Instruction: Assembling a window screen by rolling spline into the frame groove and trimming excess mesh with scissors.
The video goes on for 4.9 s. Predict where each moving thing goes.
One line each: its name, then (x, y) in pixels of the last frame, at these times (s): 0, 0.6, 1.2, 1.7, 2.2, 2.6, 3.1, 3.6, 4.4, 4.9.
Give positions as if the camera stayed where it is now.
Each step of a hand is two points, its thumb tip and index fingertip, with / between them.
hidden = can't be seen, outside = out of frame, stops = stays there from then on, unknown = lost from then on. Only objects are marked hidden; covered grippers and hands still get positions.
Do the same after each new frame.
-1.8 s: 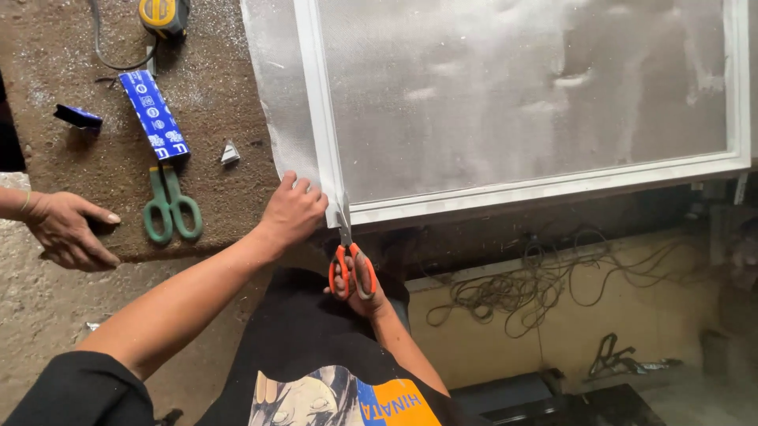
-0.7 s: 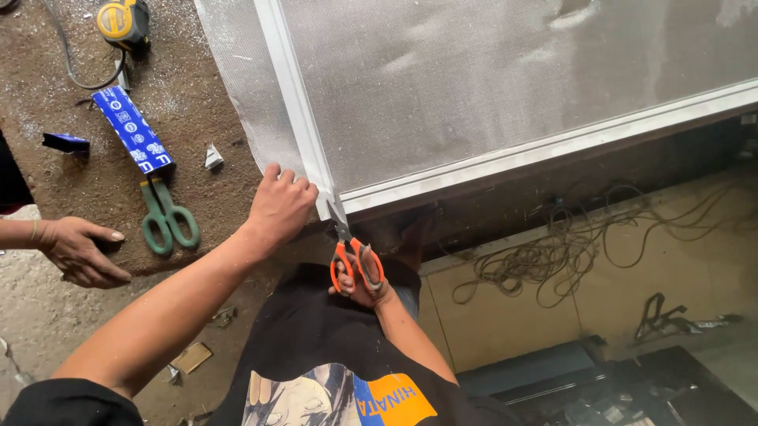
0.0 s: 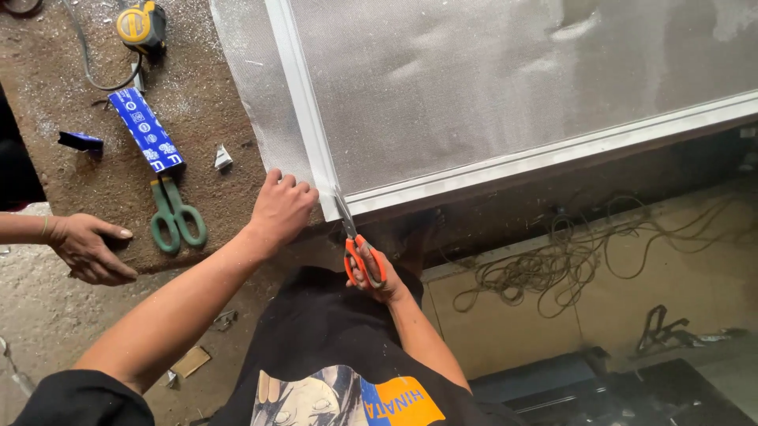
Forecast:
orange-handled scissors: (352, 234) (344, 227) (336, 216) (333, 200) (327, 186) (320, 174) (318, 160) (313, 155) (308, 133) (304, 122)
strip of excess mesh: (261, 92) (259, 90) (251, 82) (241, 59) (238, 47) (230, 38) (220, 24) (212, 16) (212, 20) (207, 21)
left hand: (308, 199)/(307, 199) (299, 195)/(304, 198) (292, 191)/(300, 194) (285, 179)/(291, 181) (278, 174)/(280, 172) (263, 170)/(268, 167) (244, 159)/(249, 156) (218, 146)/(224, 139) (206, 146)/(211, 140) (185, 138)/(191, 132)
right hand: (361, 242)/(350, 264) (343, 232)/(339, 255) (330, 219)/(332, 242) (322, 208)/(330, 229) (314, 196)/(324, 219) (305, 178)/(315, 205) (304, 165)/(311, 192) (302, 160)/(306, 186) (295, 136)/(305, 165) (291, 125)/(300, 155)

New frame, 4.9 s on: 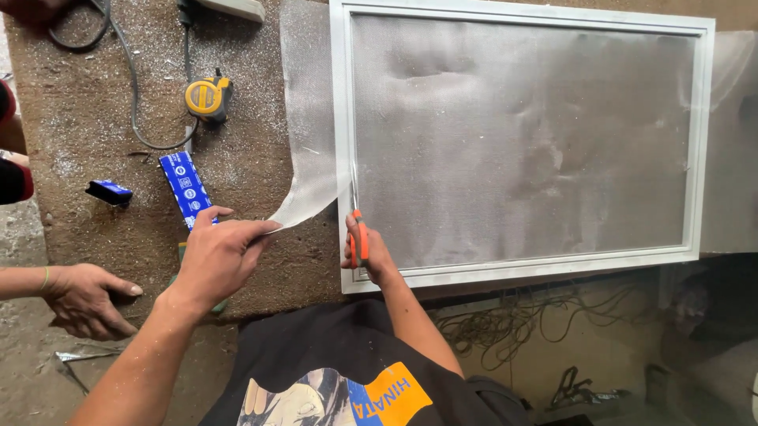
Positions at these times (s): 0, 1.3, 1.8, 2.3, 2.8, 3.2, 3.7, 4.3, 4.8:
orange-handled scissors: (356, 214) (358, 204) (357, 184) (358, 165) (358, 148) (360, 146) (360, 130) (359, 114) (358, 99)
strip of excess mesh: (311, 136) (313, 137) (310, 137) (308, 127) (304, 121) (302, 125) (296, 123) (277, 116) (262, 113)
left hand: (268, 236)/(275, 230) (240, 218)/(247, 213) (226, 219)/(237, 205) (207, 213)/(218, 199) (199, 214)/(216, 201) (191, 210)/(206, 196) (173, 214)/(196, 198) (153, 216)/(174, 199) (122, 217)/(157, 196)
right hand: (346, 216)/(346, 241) (349, 204)/(347, 229) (345, 183)/(348, 210) (347, 165)/(348, 195) (349, 145)/(345, 176) (351, 144)/(351, 176) (350, 125)/(351, 158) (351, 109)/(346, 143) (354, 95)/(348, 129)

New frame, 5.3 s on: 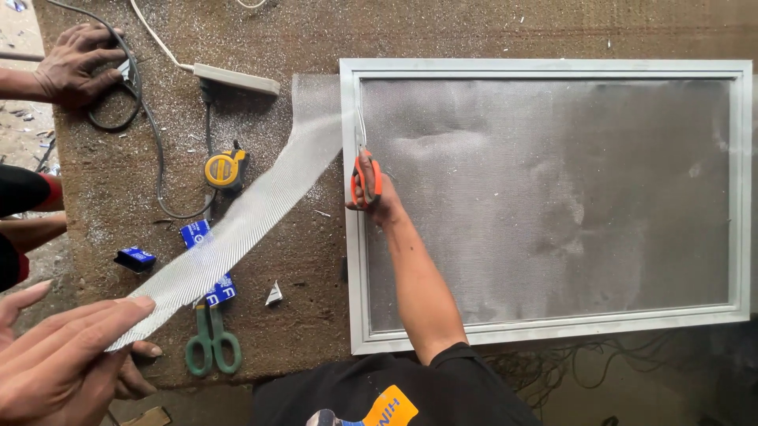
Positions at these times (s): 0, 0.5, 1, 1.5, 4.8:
orange-handled scissors: (364, 151) (360, 140) (360, 127) (355, 126) (389, 109)
strip of excess mesh: (251, 215) (238, 213) (232, 215) (227, 218) outside
left hand: (119, 327)/(148, 306) (95, 335)/(129, 307) (130, 396)/(122, 312) (114, 371)/(110, 307) (61, 75)/outside
right hand: (360, 152)/(350, 180) (364, 137)/(352, 165) (363, 126)/(355, 156) (369, 126)/(339, 151) (393, 130)/(413, 126)

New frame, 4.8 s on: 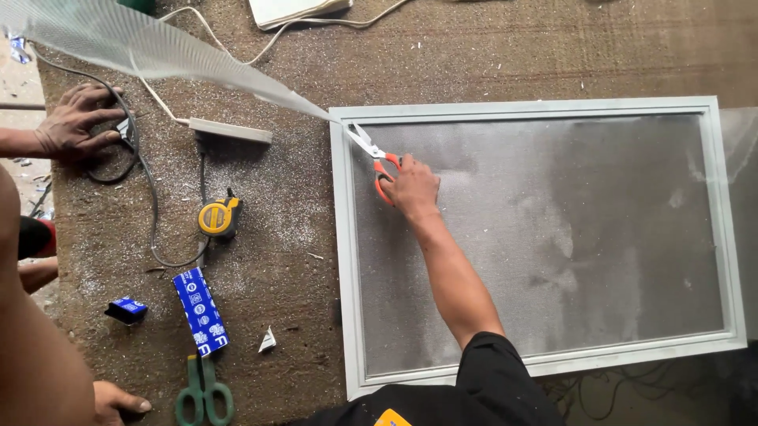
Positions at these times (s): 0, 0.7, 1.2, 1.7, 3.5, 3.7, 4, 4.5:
orange-handled scissors: (379, 156) (380, 156) (380, 150) (397, 178) (298, 316) stops
strip of excess mesh: (154, 50) (146, 104) (141, 139) (108, 129) (186, 235) stops
white window screen frame with mesh: (539, 240) (539, 240) (539, 240) (539, 240) (555, 232) (548, 246) (532, 236) (501, 229)
spline roller tool: hidden hidden hidden hidden outside outside (630, 298) (385, 393)
right hand: (383, 178)/(403, 174) (387, 168)/(403, 171) (386, 169)/(403, 165) (383, 199)/(408, 194) outside outside (632, 316)/(623, 320) (386, 412)/(391, 408)

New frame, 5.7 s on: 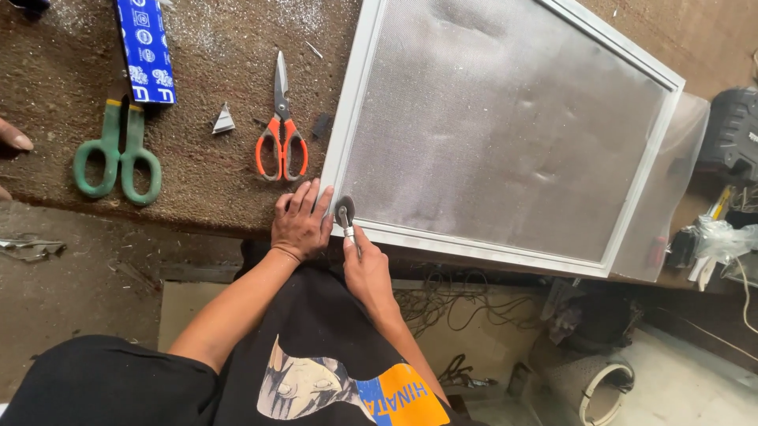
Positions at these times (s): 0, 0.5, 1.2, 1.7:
spline roller tool: (347, 226) (354, 183) (393, 29) outside
right hand: (346, 239)/(351, 225) (353, 192)/(356, 184) (395, 39)/(393, 45) outside

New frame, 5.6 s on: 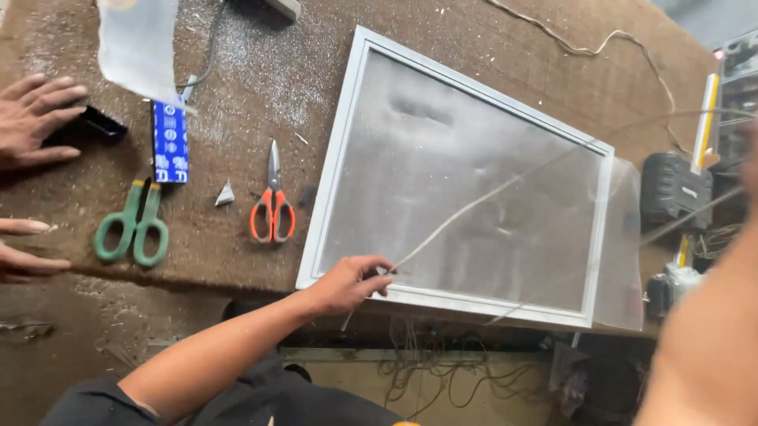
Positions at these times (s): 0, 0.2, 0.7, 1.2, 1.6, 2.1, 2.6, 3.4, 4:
spline roller tool: hidden (673, 79) (368, 247) (351, 252) (351, 251) (351, 250) (351, 248) (358, 258) (335, 276)
gray spline cord: (521, 178) (462, 140) (466, 142) (460, 150) (457, 144) (456, 145) (456, 146) (458, 155) (459, 152)
left hand: (389, 281)/(394, 277) (378, 224)/(375, 218) (348, 229)/(347, 213) (340, 235)/(345, 225) (339, 236)/(343, 229) (335, 237)/(346, 223) (335, 240)/(341, 230) (326, 253)/(329, 244) (325, 245)/(325, 243)
right hand: (708, 122)/(712, 112) (642, 81)/(652, 83) (346, 263)/(352, 260) (327, 268)/(338, 271) (325, 267)/(336, 269) (325, 268)/(334, 267) (324, 267)/(333, 265) (339, 267)/(344, 278) (328, 280)/(333, 279)

